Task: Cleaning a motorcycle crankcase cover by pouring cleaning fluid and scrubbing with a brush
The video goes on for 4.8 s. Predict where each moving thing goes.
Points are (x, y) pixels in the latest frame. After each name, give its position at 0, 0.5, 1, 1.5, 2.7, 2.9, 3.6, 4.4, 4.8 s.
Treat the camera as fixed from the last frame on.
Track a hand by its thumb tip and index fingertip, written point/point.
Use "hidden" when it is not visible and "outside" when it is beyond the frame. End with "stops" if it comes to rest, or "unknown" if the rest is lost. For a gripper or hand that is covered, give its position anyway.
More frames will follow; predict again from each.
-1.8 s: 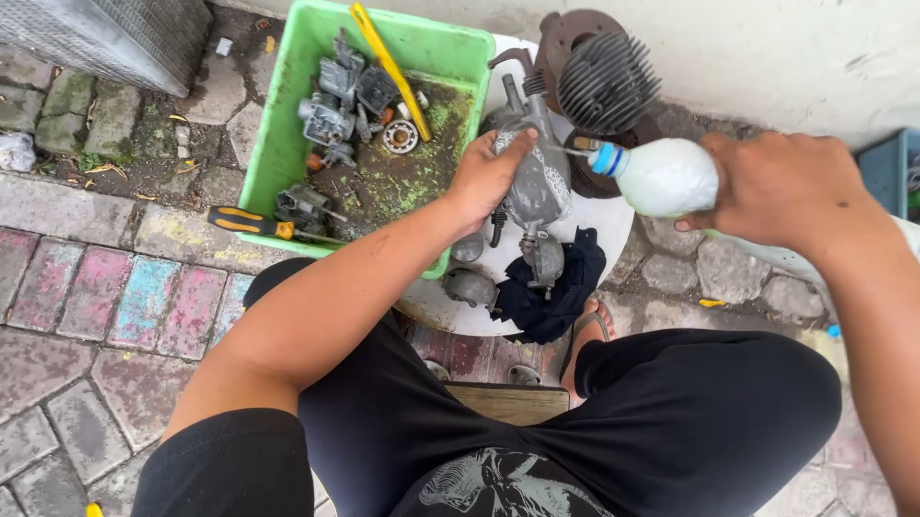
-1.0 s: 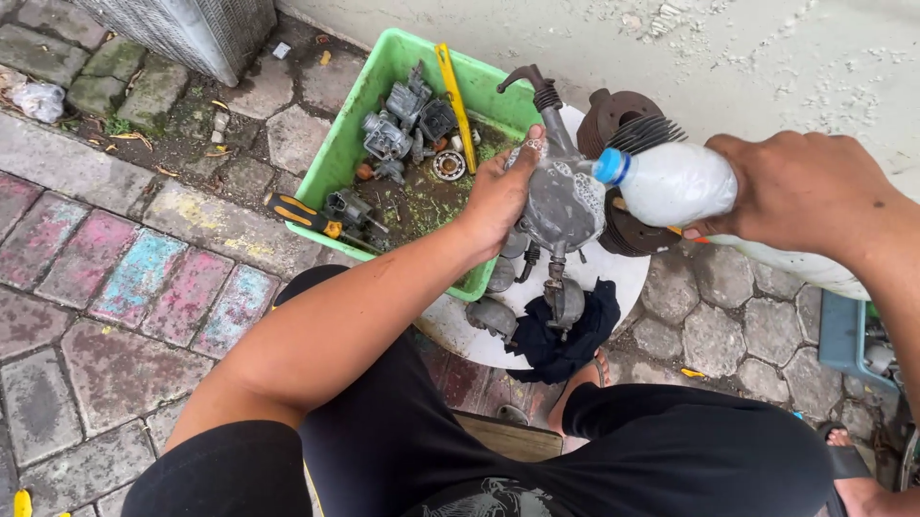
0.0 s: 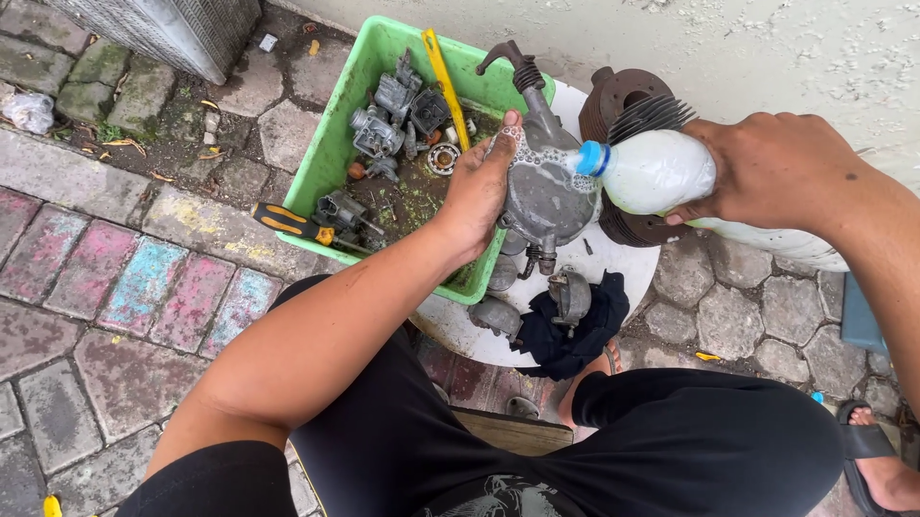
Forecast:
grey metal crankcase cover with hose: (549, 188) (551, 195) (546, 194) (554, 194) (572, 196) (586, 198) (583, 188) (568, 182) (589, 205)
plastic bottle with blue cap: (701, 184) (697, 182) (698, 221) (717, 201) (780, 269) (750, 264) (714, 253) stops
orange-handled paintbrush: (680, 208) (680, 208) (680, 208) (680, 208) (680, 208) (680, 208) (680, 208) (753, 201) (720, 210)
left hand: (512, 121)/(530, 124) (520, 127)/(537, 126) (520, 121)/(533, 138) (528, 126)/(538, 142) (560, 147)/(552, 154) (578, 156)/(568, 163) (570, 151)/(563, 158) (554, 152)/(550, 153) (570, 165)/(570, 168)
right hand: (665, 227)/(684, 146) (658, 221)/(673, 140) (672, 262)/(682, 189) (680, 239)/(697, 164) (747, 292)/(740, 253) (717, 286)/(725, 254) (726, 311)/(726, 276) (778, 190)/(783, 197) (755, 200)/(720, 197)

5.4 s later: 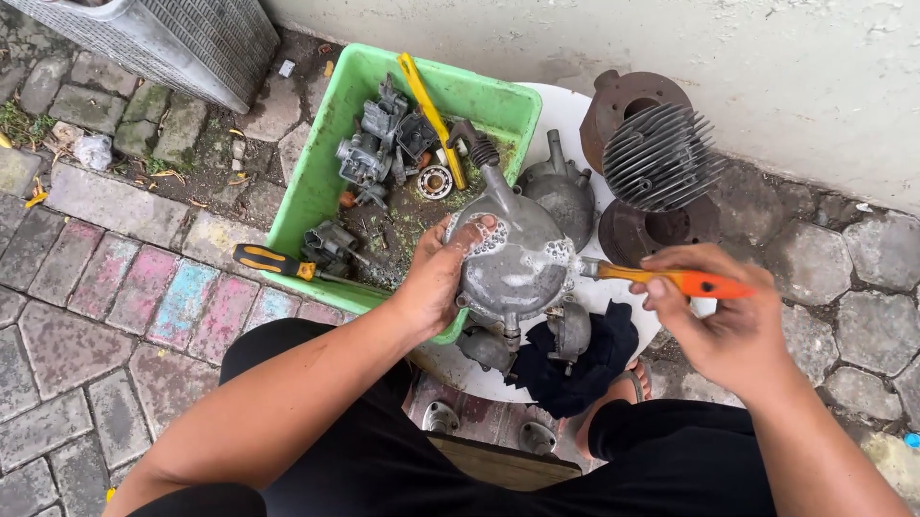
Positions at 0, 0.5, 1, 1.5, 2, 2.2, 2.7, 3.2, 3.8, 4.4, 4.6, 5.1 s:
grey metal crankcase cover with hose: (509, 257) (516, 261) (526, 278) (525, 283) (532, 278) (534, 281) (534, 278) (530, 276) (538, 278) (538, 288) (534, 282) (518, 258)
orange-handled paintbrush: (658, 279) (671, 288) (653, 318) (641, 307) (647, 303) (644, 311) (621, 321) (643, 313) (689, 283) (694, 261) (668, 271) (657, 285)
left hand: (485, 230)/(491, 227) (500, 236)/(503, 223) (518, 254)/(523, 241) (525, 256)/(529, 248) (545, 307)/(529, 277) (541, 310)/(522, 280) (543, 306)/(524, 279) (547, 305)/(535, 259) (553, 289)/(519, 283) (539, 284)/(508, 237) (528, 270)/(501, 234) (507, 238)/(506, 220)
right hand: (652, 286)/(645, 270) (652, 290)/(640, 283) (620, 315)/(601, 321) (608, 305)/(595, 290) (624, 306)/(611, 293) (621, 317)/(604, 301) (589, 321)/(576, 308) (616, 307)/(596, 314) (670, 275)/(649, 281) (674, 248)/(662, 246) (645, 262)/(633, 261) (634, 284)/(622, 276)

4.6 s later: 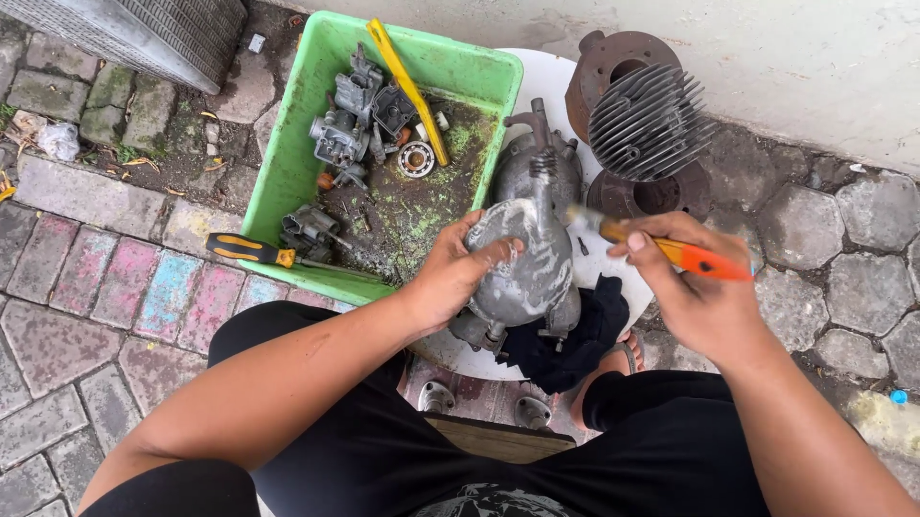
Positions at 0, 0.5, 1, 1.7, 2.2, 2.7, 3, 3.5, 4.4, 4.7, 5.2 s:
grey metal crankcase cover with hose: (520, 263) (501, 239) (485, 212) (476, 200) (481, 213) (500, 233) (507, 233) (500, 233) (522, 277) (524, 268) (515, 269)
orange-handled paintbrush: (657, 247) (645, 262) (622, 282) (643, 253) (605, 324) (586, 318) (564, 328) (567, 336) (625, 292) (598, 300) (641, 270)
left hand: (512, 250)/(486, 213) (487, 218)/(489, 198) (460, 181)/(457, 180) (438, 169)/(440, 161) (447, 180)/(454, 181) (474, 212)/(492, 218) (483, 225)/(469, 201) (454, 199)/(463, 191) (503, 257)/(532, 232) (502, 255)/(515, 235) (526, 268)/(515, 272)
right hand: (632, 239)/(621, 237) (620, 262)/(608, 254) (597, 279)/(587, 273) (645, 240)/(619, 249) (571, 316)/(557, 310) (561, 314)/(550, 326) (539, 329)/(523, 319) (543, 334)/(533, 328) (593, 283)/(585, 300) (569, 297)/(557, 293) (608, 261)/(589, 257)

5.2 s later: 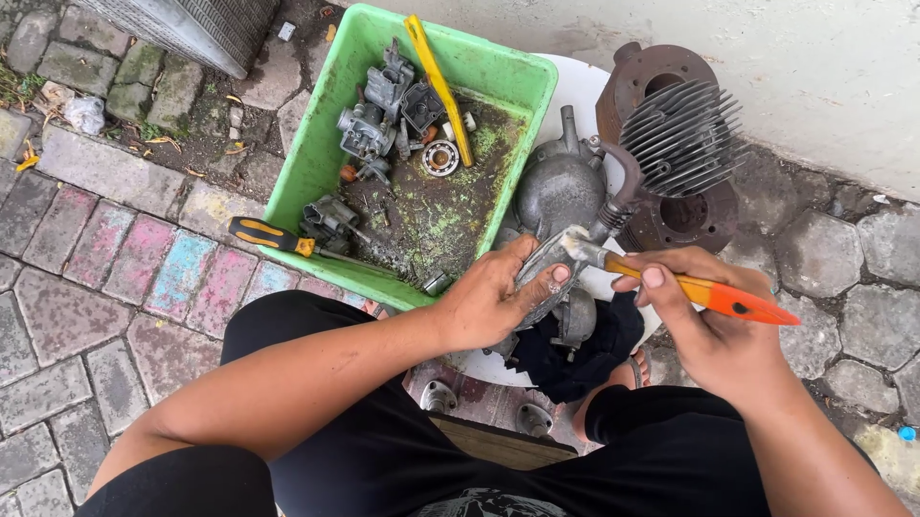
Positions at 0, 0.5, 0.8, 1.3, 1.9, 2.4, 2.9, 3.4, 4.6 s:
grey metal crankcase cover with hose: (546, 274) (551, 271) (555, 270) (562, 269) (545, 245) (534, 221) (524, 207) (516, 193) (506, 198)
orange-handled paintbrush: (678, 284) (669, 297) (713, 261) (751, 259) (757, 257) (707, 291) (723, 250) (681, 246) (645, 310)
left hand: (559, 274)/(544, 277) (560, 264)/(536, 272) (546, 257)/(519, 216) (563, 284)/(559, 256) (532, 245)/(513, 191) (518, 209)/(509, 184) (496, 192)/(484, 175) (481, 184)/(478, 162) (482, 173)/(478, 156)
right hand: (646, 273)/(624, 268) (641, 290)/(627, 287) (696, 250)/(666, 249) (740, 243)/(697, 243) (736, 237)/(701, 244) (683, 277)/(651, 278) (710, 230)/(679, 228) (691, 236)/(653, 223) (625, 298)/(623, 307)

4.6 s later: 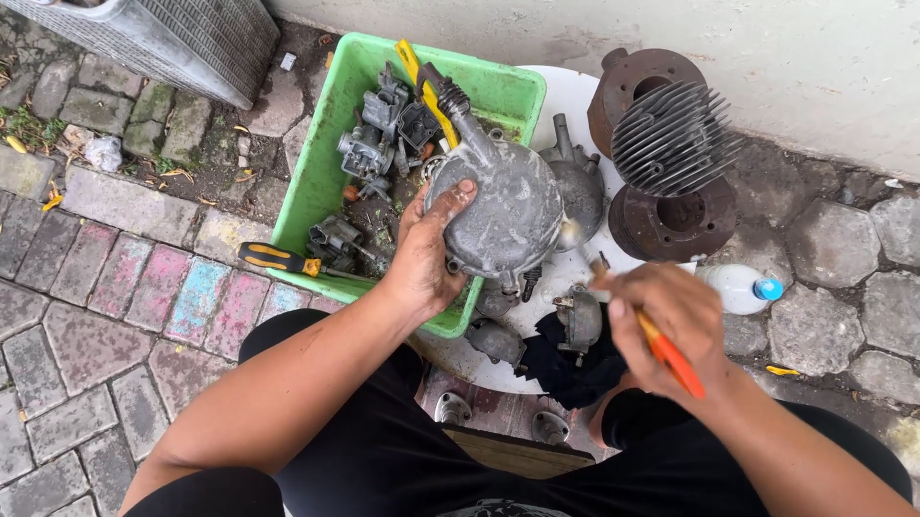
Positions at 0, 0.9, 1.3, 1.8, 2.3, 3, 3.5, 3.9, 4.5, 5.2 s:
grey metal crankcase cover with hose: (496, 210) (526, 248) (534, 257) (541, 268) (546, 272) (543, 267) (546, 270) (541, 259) (522, 234) (501, 219)
orange-handled paintbrush: (635, 312) (657, 289) (660, 327) (660, 311) (774, 228) (747, 264) (754, 275) (743, 278) (693, 315) (641, 338)
left hand: (470, 188)/(467, 172) (516, 239)/(481, 202) (535, 267)/(534, 248) (543, 296)/(541, 283) (539, 318)/(527, 295) (537, 312)/(517, 291) (536, 284)/(513, 268) (521, 259)/(518, 229) (492, 227)/(492, 195) (482, 204)/(474, 181)
right hand: (614, 301)/(615, 310) (633, 275)/(618, 281) (625, 311)/(605, 313) (635, 301)/(608, 296) (771, 227)/(746, 210) (709, 253)/(689, 252) (712, 257)/(688, 258) (701, 264)/(675, 262) (641, 296)/(633, 298) (605, 319)/(587, 324)

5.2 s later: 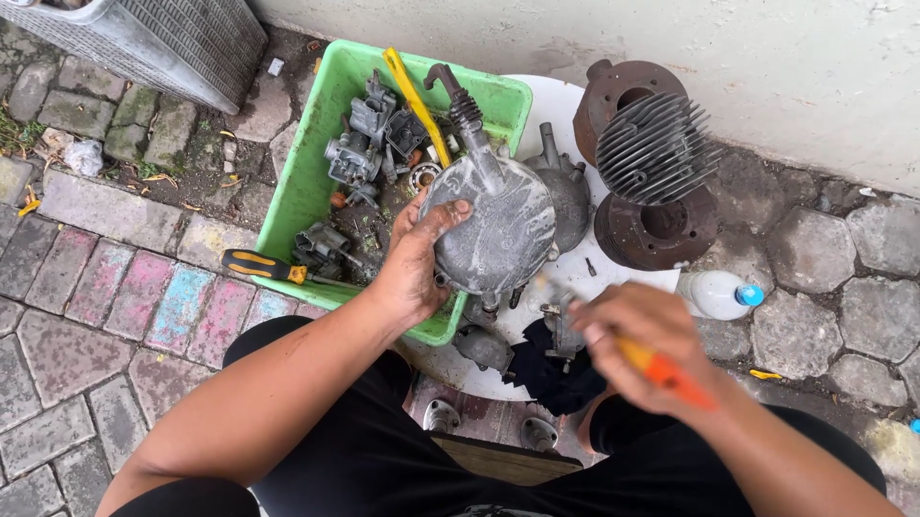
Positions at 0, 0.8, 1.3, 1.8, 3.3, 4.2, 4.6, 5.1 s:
grey metal crankcase cover with hose: (489, 225) (486, 221) (488, 221) (488, 232) (535, 282) (523, 269) (536, 279) (537, 289)
orange-handled paintbrush: (625, 345) (650, 314) (571, 381) (637, 349) (656, 306) (689, 323) (797, 234) (726, 273)
left hand: (469, 211)/(461, 187) (456, 205)/(449, 178) (460, 206)/(456, 182) (464, 211)/(461, 192) (545, 291)/(529, 298) (548, 307)/(527, 305) (543, 335)/(505, 329) (538, 345)/(509, 337)
right hand: (590, 326)/(573, 330) (614, 301)/(612, 279) (546, 367)/(545, 372) (605, 331)/(598, 320) (621, 292)/(602, 286) (646, 304)/(623, 300) (766, 231)/(760, 203) (689, 268)/(670, 278)

